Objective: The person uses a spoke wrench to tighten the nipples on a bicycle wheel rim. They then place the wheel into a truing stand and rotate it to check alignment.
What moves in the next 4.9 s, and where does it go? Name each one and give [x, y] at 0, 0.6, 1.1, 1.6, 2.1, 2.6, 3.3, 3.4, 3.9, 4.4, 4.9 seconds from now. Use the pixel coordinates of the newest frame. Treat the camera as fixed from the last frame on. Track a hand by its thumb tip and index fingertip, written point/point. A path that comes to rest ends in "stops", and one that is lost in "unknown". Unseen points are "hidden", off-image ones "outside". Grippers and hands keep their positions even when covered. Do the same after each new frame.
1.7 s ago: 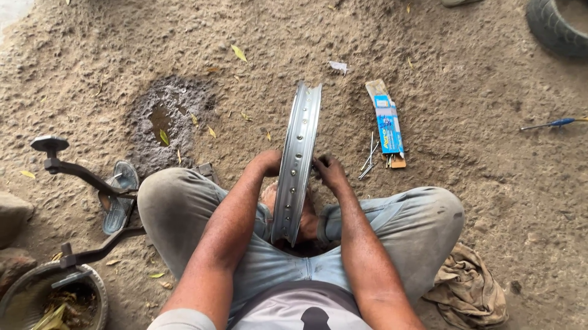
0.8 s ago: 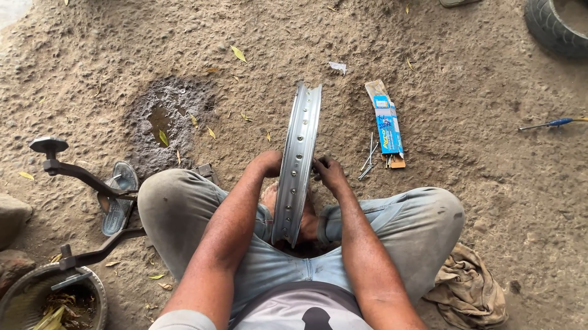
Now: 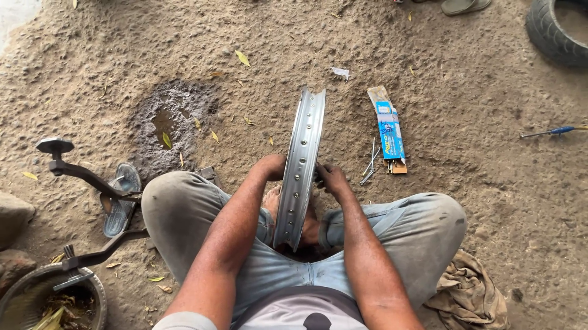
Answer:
left hand: [298, 171]/[292, 172] [298, 172]/[292, 173] [298, 172]/[291, 172] [290, 167]/[286, 169] [291, 158]/[289, 159] [293, 165]/[292, 168] [285, 163]/[286, 168] [294, 153]/[298, 154] [297, 154]/[297, 155] [294, 156]/[296, 159] [296, 153]/[291, 158]

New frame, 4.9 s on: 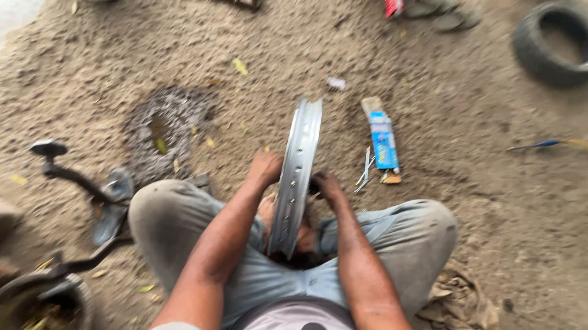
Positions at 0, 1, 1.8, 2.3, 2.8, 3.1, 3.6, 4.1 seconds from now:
silver spoked wheel: [295, 177] [288, 178] [289, 176] [289, 175] [286, 174] [286, 171] [267, 182] [277, 184]
left hand: [292, 161]/[287, 166] [286, 165]/[284, 166] [287, 169]/[283, 172] [284, 174]/[286, 175] [285, 171]/[281, 170] [288, 174]/[286, 170] [282, 169]/[284, 169] [277, 179]/[279, 178]
right hand: [304, 170]/[302, 178] [309, 169]/[308, 184] [304, 170]/[302, 180] [303, 170]/[302, 177] [304, 175]/[304, 181] [304, 173]/[303, 178] [295, 171]/[292, 170] [300, 171]/[301, 174]

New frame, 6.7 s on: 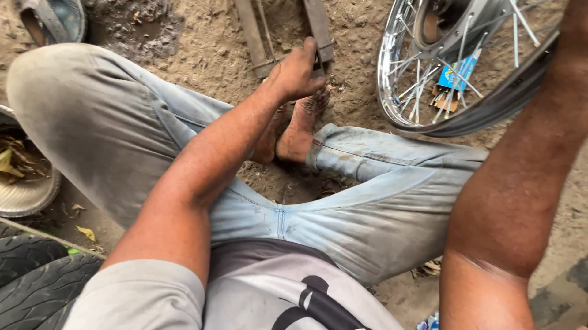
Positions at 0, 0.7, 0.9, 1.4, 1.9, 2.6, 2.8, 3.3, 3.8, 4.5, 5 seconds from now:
silver spoked wheel: hidden hidden hidden [498, 31] [480, 48] [527, 22] [473, 60] [480, 72] outside outside outside
dark metal truing stand: [280, 18] [303, 12] [305, 7] [306, 3] outside outside outside outside outside outside outside
left hand: [324, 71]/[313, 45] [312, 83]/[311, 87] [312, 74]/[314, 76] [315, 78]/[312, 81] [333, 37]/[335, 37] [509, 66]/[500, 6] [476, 125]/[494, 36] [331, 69]/[331, 30] outside outside outside

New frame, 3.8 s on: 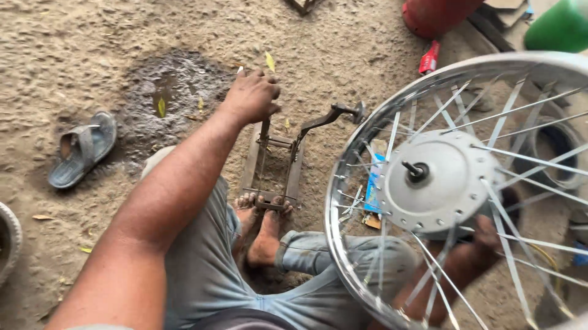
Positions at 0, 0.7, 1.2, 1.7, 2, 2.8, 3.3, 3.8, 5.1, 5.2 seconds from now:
silver spoked wheel: [446, 183] [367, 100] [334, 99] [330, 107] [317, 128] [304, 110] stops
dark metal truing stand: [278, 144] [274, 143] [271, 140] [267, 138] [279, 140] [309, 144] stops
left hand: [278, 112]/[273, 100] [268, 100]/[268, 91] [273, 98]/[267, 94] [283, 80]/[277, 78] [337, 101]/[333, 92] [311, 76]/[312, 74] [306, 72]/[306, 68] [308, 68]/[300, 74] [302, 64]/[288, 77] [302, 63]/[290, 80]
right hand: [491, 226]/[518, 204] [382, 109]/[407, 78] [316, 94]/[339, 78] [316, 95]/[324, 85] [317, 105]/[309, 111] [349, 106]/[349, 100] [346, 109]/[344, 105] [343, 121]/[347, 107] [355, 113]/[350, 111] [356, 110]/[349, 115]

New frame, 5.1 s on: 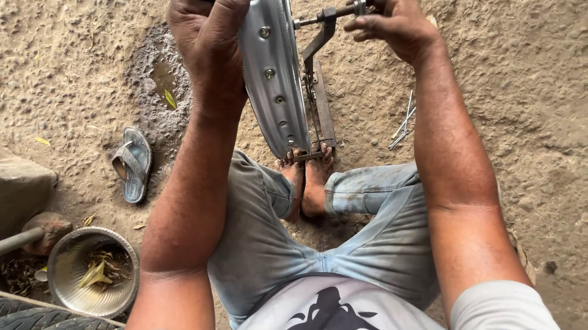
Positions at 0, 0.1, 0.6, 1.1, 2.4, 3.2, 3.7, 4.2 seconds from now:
silver spoked wheel: [272, 55] [272, 56] [274, 58] [279, 47] [325, 20] [350, 41] [345, 58] [361, 54]
dark metal truing stand: [308, 82] [307, 83] [309, 85] [311, 86] [292, 110] [287, 102] [288, 103] [279, 101]
left hand: outside/[234, 20] outside/[238, 23] outside/[234, 9] outside [330, 31]/outside [250, 7]/[252, 32] [248, 37]/[248, 22] [255, 25]/[260, 31]
right hand: [362, 7]/[358, 5] [364, 1]/[360, 10] [362, 1]/[361, 3] outside [395, 2]/outside [415, 24]/[405, 16] [418, 22]/[404, 23] [429, 6]/[404, 17]

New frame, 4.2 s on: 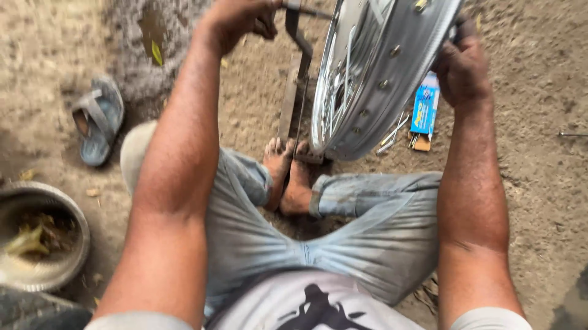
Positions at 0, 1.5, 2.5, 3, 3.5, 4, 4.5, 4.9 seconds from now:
silver spoked wheel: [379, 55] [359, 53] [337, 64] [304, 44] [313, 49] [354, 43] [370, 29] [371, 24]
dark metal truing stand: [303, 82] [305, 84] [305, 86] [341, 92] [346, 92] [304, 86] stops
left hand: outside/[282, 4] outside/[269, 3] outside outside outside outside outside/[276, 2] outside
right hand: [452, 25]/[424, 30] [449, 20]/[437, 19] [423, 36]/[409, 45] unknown

